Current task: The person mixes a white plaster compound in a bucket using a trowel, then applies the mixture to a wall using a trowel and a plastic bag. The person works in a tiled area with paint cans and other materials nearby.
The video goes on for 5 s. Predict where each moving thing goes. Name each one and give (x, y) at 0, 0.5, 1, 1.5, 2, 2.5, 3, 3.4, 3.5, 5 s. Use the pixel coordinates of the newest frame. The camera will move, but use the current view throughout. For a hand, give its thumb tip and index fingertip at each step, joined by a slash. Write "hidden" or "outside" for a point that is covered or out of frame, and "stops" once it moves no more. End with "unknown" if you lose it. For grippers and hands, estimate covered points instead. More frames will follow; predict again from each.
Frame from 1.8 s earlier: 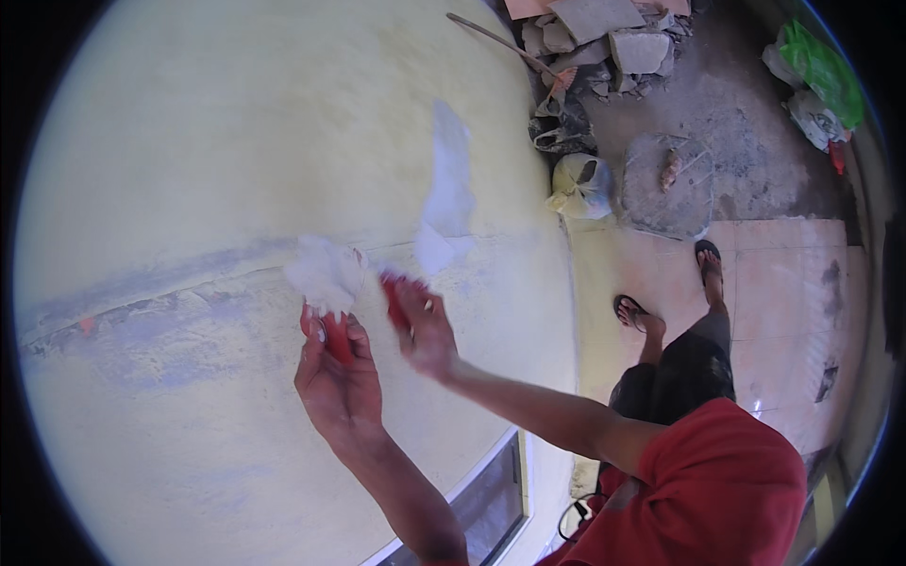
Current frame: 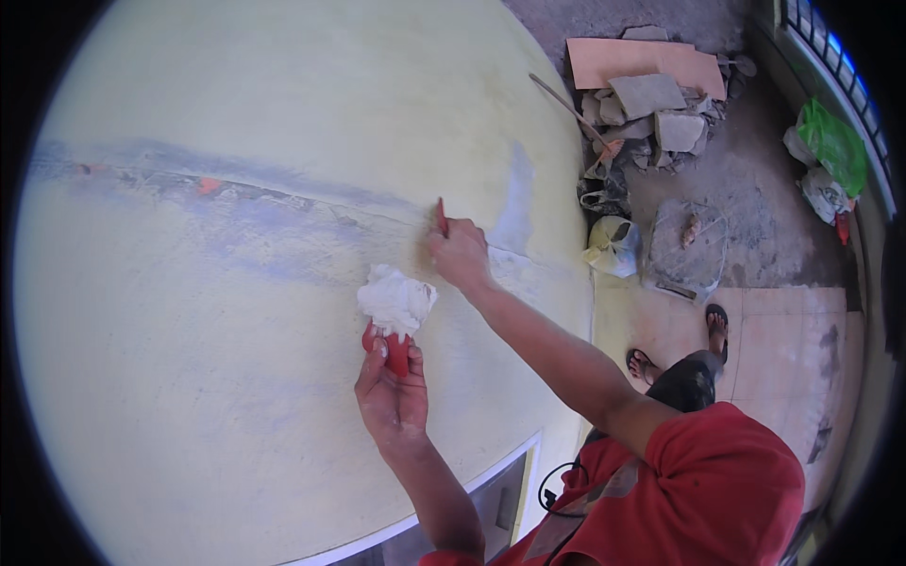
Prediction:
red plastic putty scraper: (394, 323) (369, 342) (390, 344) (378, 340) (387, 360) (409, 354) (486, 320) (548, 309) (542, 305) (473, 353)
red plastic putty scraper: (442, 219) (426, 310) (437, 207) (411, 222) (429, 209) (384, 214) (514, 318) (602, 317) (608, 309) (514, 265)
left hand: (374, 344)/(375, 318) (356, 364)/(357, 337) (369, 371)/(369, 344) (358, 380)/(356, 351) (372, 386)/(369, 359) (388, 378)/(389, 350) (474, 332)/(468, 306) (540, 323)/(535, 305) (534, 320)/(528, 301) (463, 368)/(454, 345)
right hand: (440, 231)/(445, 235) (448, 327)/(435, 293) (431, 219)/(439, 222) (413, 267)/(400, 229) (421, 220)/(432, 225) (383, 195)/(386, 198) (540, 310)/(519, 302) (611, 321)/(605, 309) (616, 307)/(611, 299) (518, 270)/(518, 253)

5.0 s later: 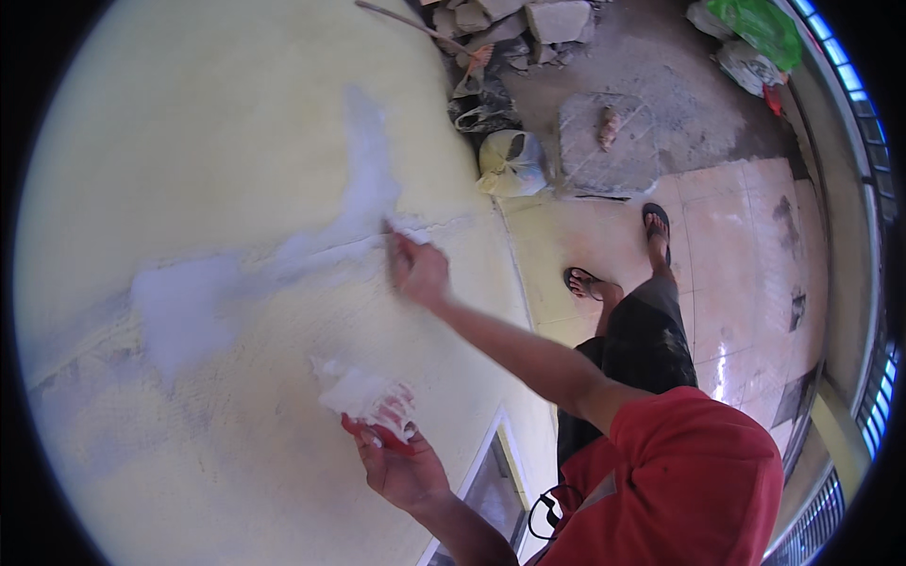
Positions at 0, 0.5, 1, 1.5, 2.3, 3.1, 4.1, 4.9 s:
red plastic putty scraper: (372, 410) (359, 342) (361, 286) (332, 346) (367, 305) (434, 266) (501, 277) (502, 261)
red plastic putty scraper: (395, 243) (443, 214) (469, 208) (385, 258) (459, 206) (544, 232) (558, 217) (581, 207)
left hand: (367, 440)/(345, 407) (362, 376)/(350, 345) (365, 319)/(359, 291) (341, 380)/(341, 347) (370, 339)/(371, 311) (420, 291)/(407, 266) (473, 284)/(473, 259) (477, 247)/(490, 232)
right hand: (401, 249)/(395, 226) (441, 230)/(444, 208) (466, 222)/(463, 209) (396, 274)/(387, 238) (458, 217)/(455, 202) (550, 242)/(542, 233) (571, 220)/(563, 216) (590, 214)/(587, 201)

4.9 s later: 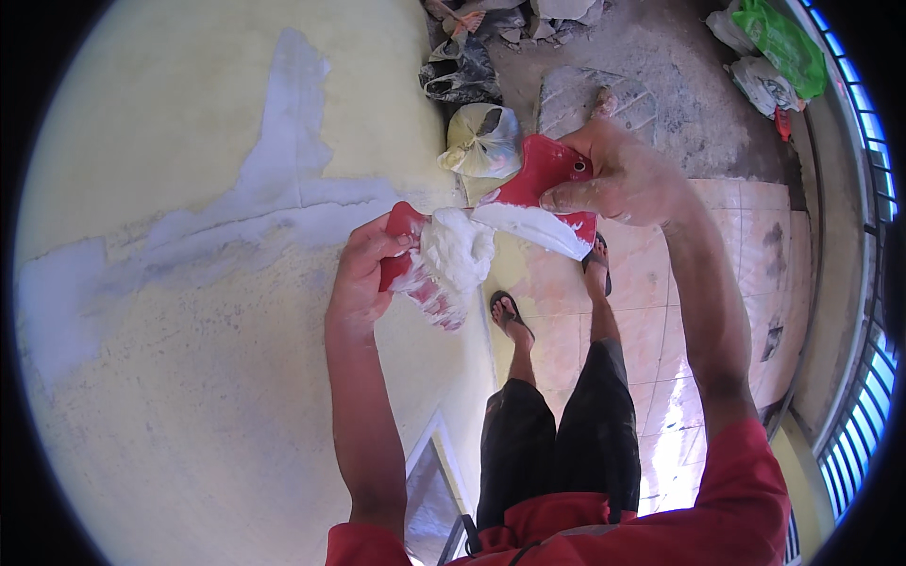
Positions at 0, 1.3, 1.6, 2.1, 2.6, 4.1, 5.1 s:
red plastic putty scraper: (430, 260) (402, 265) (426, 278) (455, 260) (451, 289) (455, 316) (446, 322)
red plastic putty scraper: (542, 198) (520, 257) (496, 208) (456, 207) (450, 221) (463, 213) (437, 233)
left hand: (397, 240)/(419, 222) (379, 284)/(376, 255) (416, 297)/(408, 277) (448, 282)/(438, 270) (449, 310)/(435, 297) (452, 331)/(442, 315) (444, 334)/(436, 321)
right hand: (553, 209)/(551, 191) (535, 261)/(522, 249) (503, 213)/(492, 205) (458, 213)/(452, 204) (447, 227)/(442, 218) (465, 206)/(462, 203) (445, 239)/(441, 223)

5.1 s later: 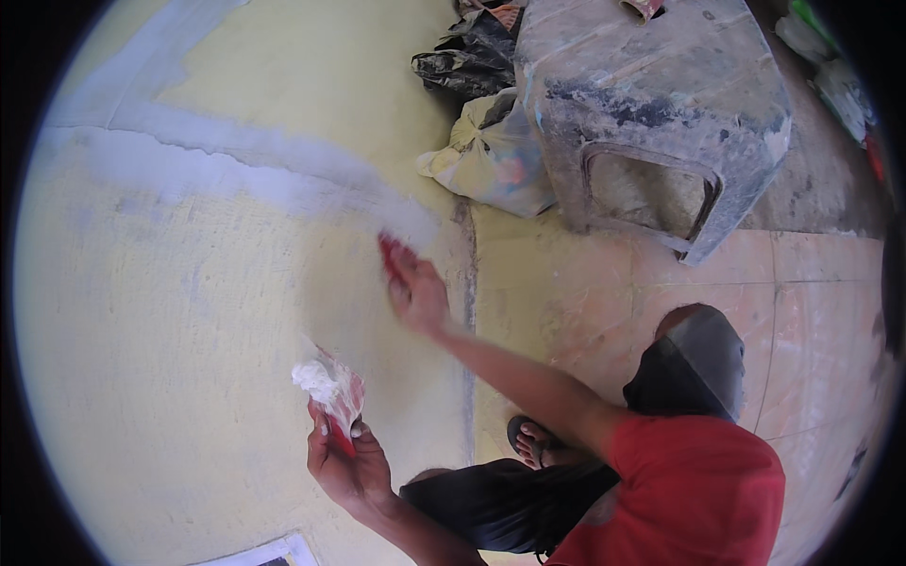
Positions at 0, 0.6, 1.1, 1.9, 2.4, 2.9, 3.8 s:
red plastic putty scraper: (334, 399) (333, 391) (339, 389) (346, 352) (347, 347) (346, 379) (325, 293)
red plastic putty scraper: (392, 256) (355, 208) (357, 249) (284, 119) hidden (470, 232) (421, 128)
left hand: (319, 417)/(319, 390) (317, 414)/(318, 383) (322, 415)/(321, 385) (328, 392)/(324, 361) (334, 379)/(331, 352) (328, 411)/(324, 381) (299, 335)/(300, 297)
right hand: (404, 270)/(400, 242) (361, 222)/(361, 196) (378, 269)/(373, 240) (265, 137)/(288, 139) unknown

